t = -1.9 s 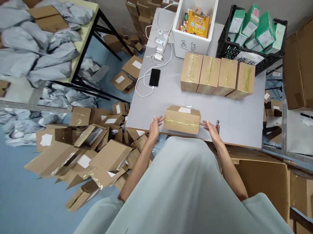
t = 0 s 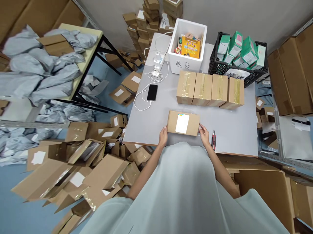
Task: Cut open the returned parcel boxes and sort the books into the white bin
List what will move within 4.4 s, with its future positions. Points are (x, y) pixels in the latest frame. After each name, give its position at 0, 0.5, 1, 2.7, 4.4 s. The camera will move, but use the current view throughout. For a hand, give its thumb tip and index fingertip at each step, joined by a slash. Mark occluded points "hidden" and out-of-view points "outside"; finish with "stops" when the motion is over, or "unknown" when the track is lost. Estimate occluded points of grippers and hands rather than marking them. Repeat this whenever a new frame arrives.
small taped cardboard box: (183, 124) (186, 125) (184, 124) (196, 128) (188, 127)
left hand: (165, 125)/(169, 125) (171, 133)/(171, 130) (165, 129)/(170, 128) (183, 126)/(183, 125) unknown
right hand: (199, 126)/(199, 123) (199, 131)/(199, 126) (197, 136)/(198, 129) (209, 130)/(202, 131) (202, 119)/(197, 121)

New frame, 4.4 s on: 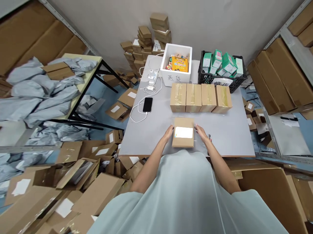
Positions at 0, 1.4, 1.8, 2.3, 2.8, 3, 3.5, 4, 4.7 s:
right hand: (196, 124)/(192, 126) (198, 129)/(192, 133) (196, 134)/(193, 130) (194, 130)/(196, 127) (195, 128)/(195, 127) (198, 136)/(198, 138) unknown

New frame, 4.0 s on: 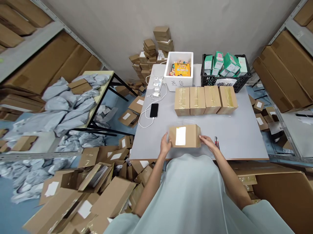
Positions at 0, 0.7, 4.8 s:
small taped cardboard box: (184, 136) (185, 134) (190, 128)
left hand: (174, 138)/(170, 132) (179, 136)/(176, 129) (190, 133)/(184, 117)

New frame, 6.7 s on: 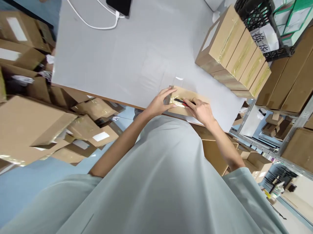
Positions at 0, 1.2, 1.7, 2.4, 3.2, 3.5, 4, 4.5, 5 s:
small taped cardboard box: (188, 102) (191, 102) (195, 105) (195, 105) (185, 104) (183, 104) (197, 103) (195, 105) (196, 107)
red and black utility knife: (185, 103) (192, 106) (198, 107) (223, 114) (222, 113) (205, 118) (219, 111) (211, 107) (198, 115)
left hand: (178, 106)/(176, 89) (178, 106)/(177, 90) (183, 108)/(183, 93) (184, 108)/(183, 92) (172, 105)/(169, 88) (162, 103)/(158, 86) (179, 106)/(177, 94) (184, 99)/(183, 93) (185, 98)/(184, 93)
right hand: (187, 107)/(183, 99) (184, 107)/(177, 100) (195, 109)/(186, 103) (223, 115)/(214, 109) (220, 115)/(221, 112) (205, 107)/(203, 113) (215, 106)/(217, 112) (205, 106)/(208, 110) (197, 120)/(200, 107)

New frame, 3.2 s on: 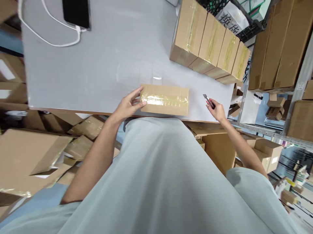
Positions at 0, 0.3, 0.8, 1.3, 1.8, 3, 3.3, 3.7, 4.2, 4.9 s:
small taped cardboard box: (165, 100) (163, 101) (178, 97) (173, 98) (173, 99) (170, 98) (171, 99) (173, 102) (174, 102) (164, 99)
red and black utility knife: (210, 102) (192, 110) (203, 99) (193, 97) (177, 107) (160, 109) (160, 113) (163, 114) (167, 125) (185, 113)
left hand: (148, 103)/(144, 87) (140, 104)/(134, 89) (161, 104)/(158, 93) (158, 93)/(157, 88) (158, 92)/(156, 88) (154, 93)/(157, 90) (155, 94)/(158, 90) (156, 95)/(159, 92) (157, 95)/(158, 93) (175, 96)/(175, 86)
right hand: (206, 104)/(208, 101) (186, 99)/(188, 106) (195, 95)/(200, 101) (185, 97)/(190, 101) (175, 112)/(176, 98) (164, 118)/(163, 104) (164, 124)/(163, 110) (166, 125)/(163, 110) (171, 135)/(168, 122) (179, 108)/(182, 114)

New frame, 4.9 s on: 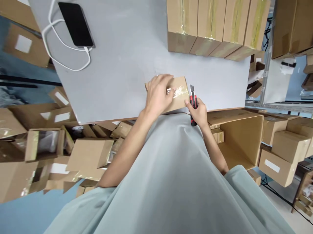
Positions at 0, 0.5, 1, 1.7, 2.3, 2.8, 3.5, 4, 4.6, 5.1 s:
small taped cardboard box: (169, 94) (168, 92) (166, 93) (167, 93) (170, 98) (172, 97) (156, 100) (182, 95) (179, 92) (179, 92)
red and black utility knife: (193, 104) (195, 101) (191, 98) (190, 99) (192, 106) (212, 106) (184, 99) (208, 92) (176, 97) (173, 96)
left hand: (179, 89)/(177, 78) (188, 88)/(185, 78) (185, 84)/(184, 76) (184, 87)/(184, 78) (185, 93)/(186, 83) (188, 90)/(184, 82) (125, 92)/(127, 82) (158, 91)/(160, 84) (166, 102)/(163, 90) (166, 103)/(163, 90)
right hand: (186, 100)/(191, 106) (192, 101)/(190, 94) (190, 99)/(190, 90) (190, 103)/(193, 97) (195, 111)/(193, 109) (211, 105)/(210, 102) (175, 97)/(181, 99) (201, 94)/(204, 96) (175, 100)/(181, 97) (172, 97)/(178, 95)

